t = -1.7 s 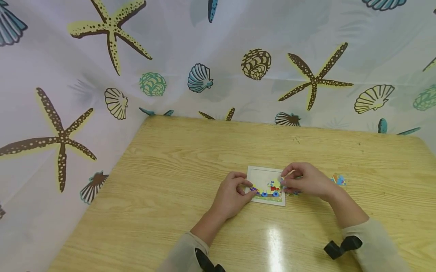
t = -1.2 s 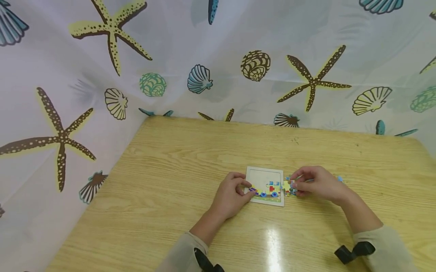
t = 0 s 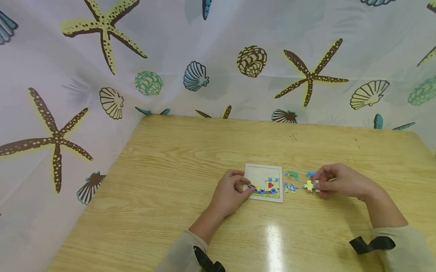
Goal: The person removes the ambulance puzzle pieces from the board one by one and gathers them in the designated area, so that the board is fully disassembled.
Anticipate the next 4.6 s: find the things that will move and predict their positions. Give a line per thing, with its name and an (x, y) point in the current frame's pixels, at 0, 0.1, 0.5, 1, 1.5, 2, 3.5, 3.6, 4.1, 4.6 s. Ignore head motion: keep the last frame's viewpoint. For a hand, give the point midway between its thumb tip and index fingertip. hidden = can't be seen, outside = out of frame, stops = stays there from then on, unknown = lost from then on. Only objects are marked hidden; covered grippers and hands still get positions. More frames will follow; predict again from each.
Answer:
puzzle piece with red cross: (272, 183) (272, 183) (272, 183) (272, 183) (272, 183) (272, 183) (273, 183) (274, 184) (279, 179) (289, 181)
right hand: (293, 179) (295, 179) (293, 182) (292, 183) (282, 179) (272, 179) (261, 178) (262, 179) (266, 174) (273, 174)

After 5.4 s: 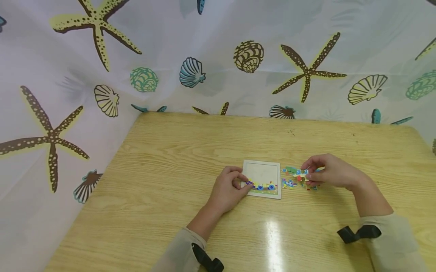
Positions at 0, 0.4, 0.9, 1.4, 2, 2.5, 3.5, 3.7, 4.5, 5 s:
puzzle piece with red cross: (302, 176) (311, 176) (321, 177) (329, 181) (332, 185) stops
right hand: (285, 170) (293, 170) (300, 171) (306, 174) (310, 180) (310, 181) (277, 173) (272, 173) (257, 176) (248, 177)

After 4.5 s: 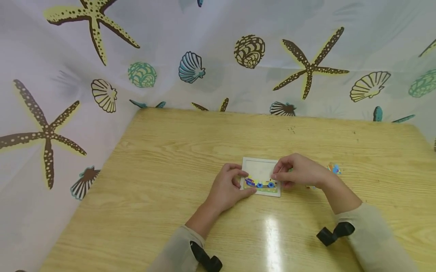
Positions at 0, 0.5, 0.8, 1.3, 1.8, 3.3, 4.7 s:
corner puzzle piece with purple bumper: (250, 184) (250, 184) (250, 184) (250, 183) (249, 182) (257, 179) (284, 185)
right hand: (257, 174) (248, 174) (242, 174) (236, 174) (236, 175) (242, 169) (268, 178)

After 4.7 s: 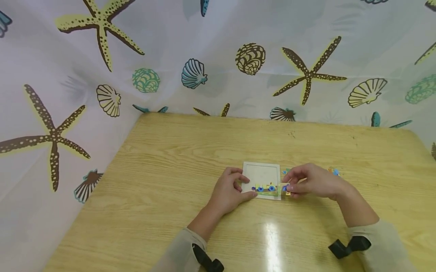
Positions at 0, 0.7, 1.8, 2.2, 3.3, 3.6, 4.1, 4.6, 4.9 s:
corner puzzle piece with purple bumper: (284, 189) (290, 197) (290, 201) stops
right hand: (268, 182) (274, 189) (271, 186) (266, 186) (248, 183) (249, 185) (251, 187) (252, 184) (255, 182)

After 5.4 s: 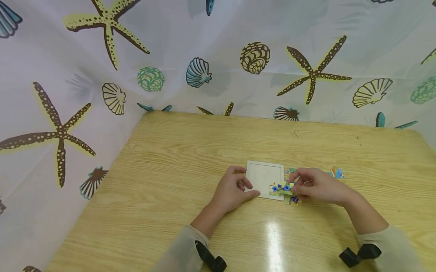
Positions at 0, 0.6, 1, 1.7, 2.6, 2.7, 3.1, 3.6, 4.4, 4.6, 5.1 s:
edge puzzle piece with blue wheel: (286, 189) (307, 196) (312, 200) (313, 203) stops
corner puzzle piece with blue wheel: (275, 189) (275, 189) (275, 189) (275, 189) (275, 189) (275, 189) (275, 189) (276, 190) (287, 191) (292, 190) (303, 194)
right hand: (272, 182) (291, 187) (295, 191) (297, 194) (276, 180) (271, 180) (264, 180) (259, 185) (268, 180) (273, 180) (282, 183)

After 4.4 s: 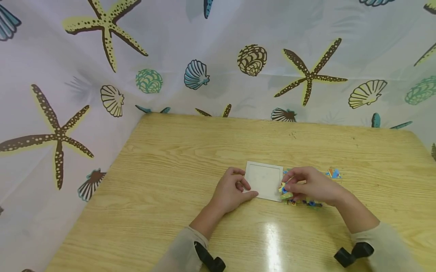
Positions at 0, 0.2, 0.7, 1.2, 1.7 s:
corner puzzle piece with blue wheel: (285, 191) (289, 190) (301, 194) (312, 195) (324, 203)
right hand: (266, 180) (271, 181) (280, 183) (290, 184) (300, 187)

